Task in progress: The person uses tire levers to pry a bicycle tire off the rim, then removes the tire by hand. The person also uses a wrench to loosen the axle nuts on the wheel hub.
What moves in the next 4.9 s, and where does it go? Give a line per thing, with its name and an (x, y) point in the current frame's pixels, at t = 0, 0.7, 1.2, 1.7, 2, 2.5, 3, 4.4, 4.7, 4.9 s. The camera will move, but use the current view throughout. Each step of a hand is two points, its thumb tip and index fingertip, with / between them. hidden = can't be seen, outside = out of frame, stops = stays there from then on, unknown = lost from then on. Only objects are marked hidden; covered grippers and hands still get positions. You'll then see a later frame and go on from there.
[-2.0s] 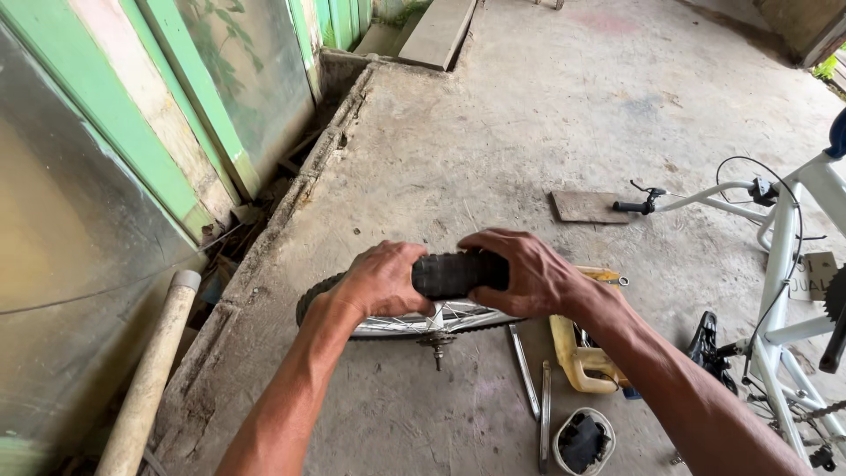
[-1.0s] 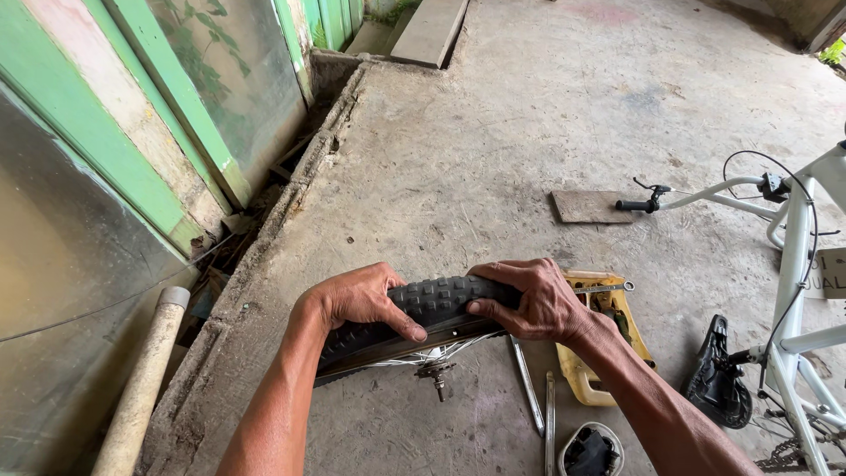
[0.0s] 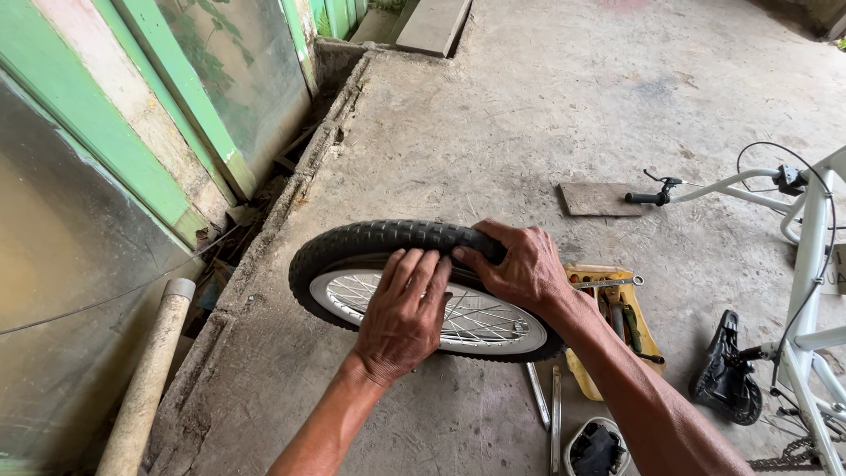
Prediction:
black knobby bicycle tire: (426, 271) (430, 264) (427, 272) (421, 259) (413, 261) (419, 255) (414, 254) (409, 249) (405, 249) (400, 252)
white spoked bicycle wheel: (428, 311) (433, 308) (428, 315) (421, 303) (416, 304) (421, 302) (414, 300) (408, 295) (403, 296) (398, 298)
left hand: (444, 291)/(444, 262) (458, 288)/(464, 280) (447, 290)/(454, 280) (464, 283)/(448, 274) (477, 268)/(453, 262) (481, 257)/(450, 259) (476, 256)/(448, 257) (480, 255)/(439, 251) (459, 254)/(415, 251) (441, 250)/(409, 256)
right hand: (457, 253)/(471, 243) (470, 245)/(489, 222) (491, 285)/(505, 248) (486, 266)/(510, 264) (490, 276)/(515, 241) (500, 273)/(516, 255) (497, 267)/(517, 265) (493, 256)/(514, 250) (503, 284)/(515, 235) (492, 287)/(510, 250)

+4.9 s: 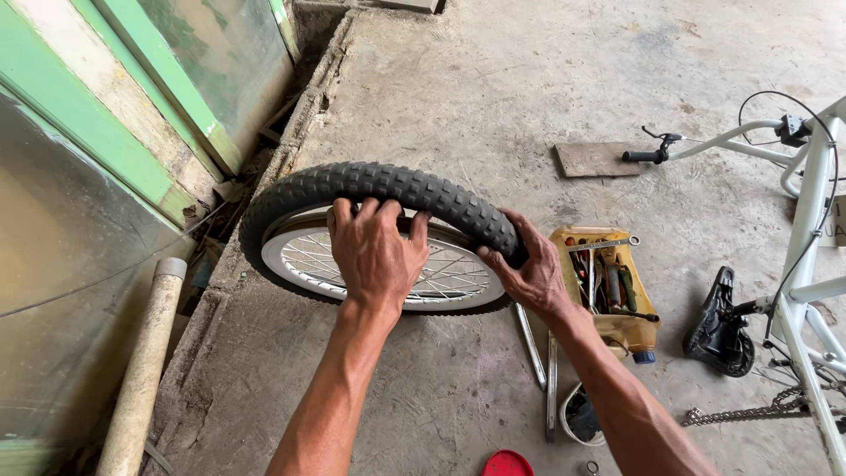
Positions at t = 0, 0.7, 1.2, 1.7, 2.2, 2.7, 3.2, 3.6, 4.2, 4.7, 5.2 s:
black knobby bicycle tire: (383, 219) (382, 221) (363, 217) (360, 221) (354, 222) (367, 228) (359, 221) (360, 224) (374, 233) (378, 233) (368, 240)
white spoked bicycle wheel: (383, 267) (381, 272) (364, 274) (358, 276) (354, 280) (379, 283) (371, 275) (368, 279) (383, 282) (386, 288) (377, 293)
left hand: (427, 216)/(393, 223) (438, 229)/(395, 240) (401, 222)/(364, 238) (423, 239)/(375, 238) (413, 233)/(354, 253) (405, 235)/(369, 238) (404, 229)/(355, 253) (410, 226)/(360, 249) (371, 234)/(326, 265) (393, 232)/(341, 267) (351, 238)/(317, 274)
right hand: (480, 252)/(498, 214) (476, 256)/(486, 243) (471, 273)/(486, 240) (462, 273)/(478, 248) (456, 273)/(469, 261) (444, 254)/(467, 229) (447, 247)/(468, 222) (449, 240)/(464, 229) (469, 261)/(485, 238) (475, 250)/(490, 239) (460, 251)/(478, 236)

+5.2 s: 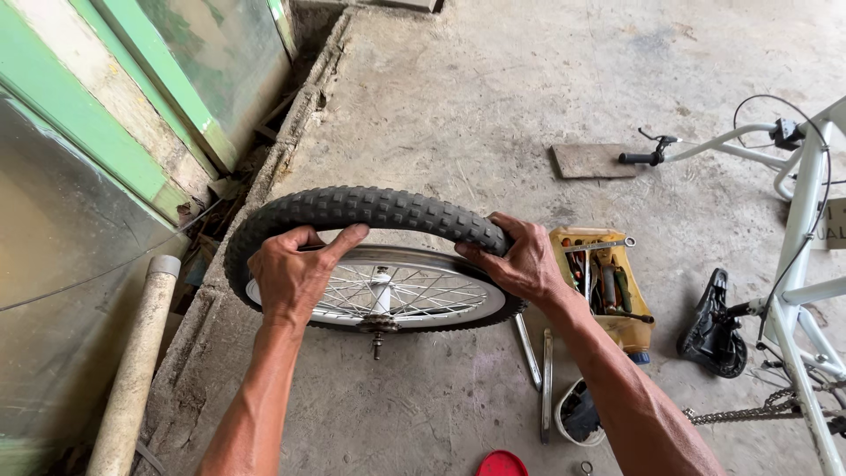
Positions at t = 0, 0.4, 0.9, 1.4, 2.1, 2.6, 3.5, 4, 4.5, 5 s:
black knobby bicycle tire: (373, 235) (465, 235) (462, 237) (441, 208) (557, 173) (577, 197) (309, 265) (267, 377) (359, 191) (387, 111)
white spoked bicycle wheel: (381, 290) (365, 358) (390, 352) (439, 343) (421, 338) (434, 344) (450, 354) (442, 347) (419, 342) (392, 335)
left hand: (355, 233)/(320, 269) (310, 261)/(301, 300) (338, 253)/(323, 299) (464, 299)/(437, 278) (431, 288)/(400, 267) (449, 310)/(427, 284) (498, 323)/(485, 295) (464, 340)/(467, 295) (507, 339)/(500, 317) (489, 327)/(471, 314)
right hand: (464, 248)/(482, 233) (523, 225)/(541, 231) (513, 233)/(535, 224) (518, 236)/(542, 215) (714, 219)/(750, 210) (706, 227)/(741, 219) (348, 270)/(323, 232) (276, 345)/(224, 299) (358, 164)/(387, 150) (444, 103)/(467, 127)

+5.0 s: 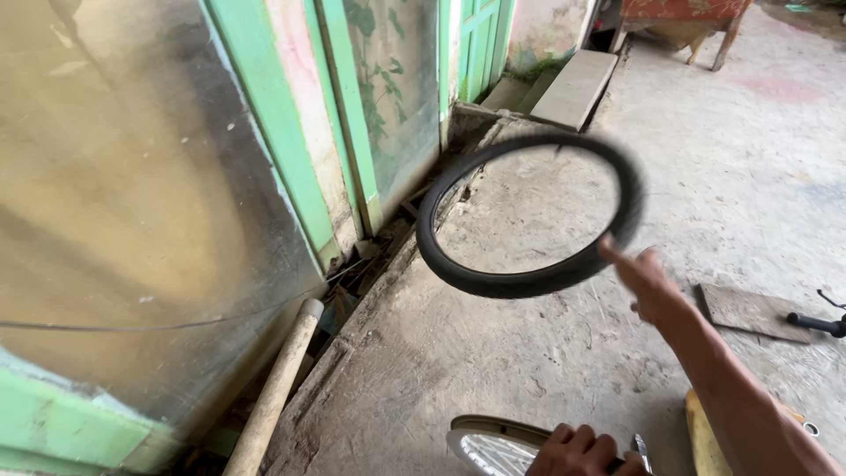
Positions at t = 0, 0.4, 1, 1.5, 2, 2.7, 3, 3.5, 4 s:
black knobby bicycle tire: (529, 214) (519, 250) stops
white spoked bicycle wheel: (529, 452) (591, 448) (622, 414) (634, 407) (617, 413) (596, 417) (588, 416) (579, 422) (592, 435)
left hand: outside/(623, 459) (645, 406)/(618, 377) (632, 394)/(612, 372) (578, 364)/(558, 331) (545, 408)/(542, 389) (541, 403)/(540, 402) (530, 400)/(532, 405) (526, 408)/(527, 417) (537, 412)/(534, 420)
right hand: (619, 235)/(632, 256) (639, 358)/(624, 373) (663, 407)/(674, 404) (662, 388)/(670, 393) (635, 401)/(651, 413) (644, 423)/(636, 413) (639, 424)/(628, 424) (620, 431)/(616, 424) (632, 444)/(628, 448)

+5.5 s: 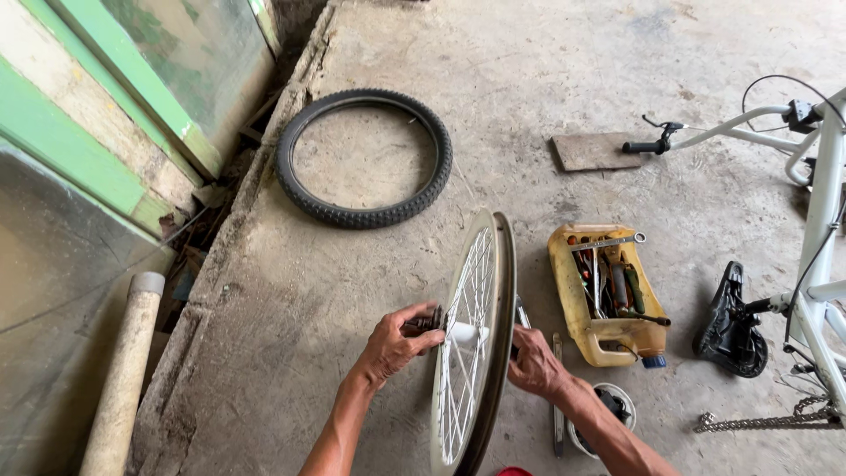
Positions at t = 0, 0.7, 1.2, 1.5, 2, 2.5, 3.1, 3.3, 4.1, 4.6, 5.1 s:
white spoked bicycle wheel: (471, 337) (464, 342) (466, 343) (466, 344) (466, 337) (460, 338) stops
left hand: (440, 340)/(434, 308) (423, 330)/(425, 320) (424, 328)/(424, 336) (421, 336)/(424, 333) (423, 339)/(423, 337) (417, 335)/(417, 335) (414, 339)/(416, 332) (404, 329)/(408, 326) (402, 328)/(396, 348) (400, 329)/(393, 348) (403, 335)/(404, 353)
right hand: (498, 347)/(507, 346) (491, 351)/(487, 336) (490, 354)/(489, 344) (494, 350)/(486, 333) (502, 336)/(486, 324) (492, 345)/(489, 339) (493, 340)/(489, 322) (500, 332)/(492, 326) (499, 330)/(498, 327) (498, 333)/(496, 330) (489, 334)/(498, 343)

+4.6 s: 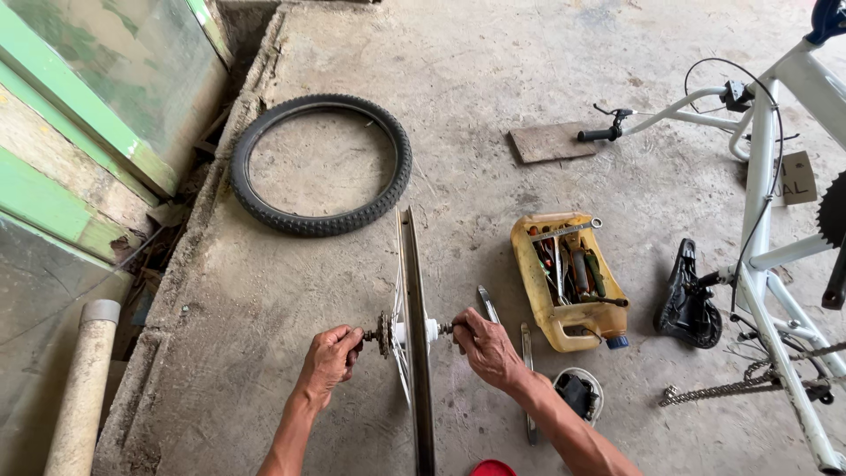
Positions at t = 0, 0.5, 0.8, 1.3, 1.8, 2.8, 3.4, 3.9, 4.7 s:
white spoked bicycle wheel: (414, 332) (415, 335) (418, 339) (413, 335) (400, 320) (379, 331) (402, 321) (426, 316) (444, 325)
left hand: (361, 332)/(355, 351) (363, 337)/(366, 356) (365, 350)/(371, 356) (364, 341)/(369, 342) (368, 335)/(372, 335) (343, 337)/(354, 333) (359, 336)/(365, 333) (375, 331)/(379, 330) (391, 338)/(392, 338)
right hand: (456, 327)/(455, 324) (448, 329)/(457, 337) (452, 336)/(465, 343) (449, 338)/(447, 337) (494, 296)/(486, 284) (542, 259)/(547, 237) (538, 256)/(547, 236) (540, 259)/(539, 241) (513, 299)/(509, 286)

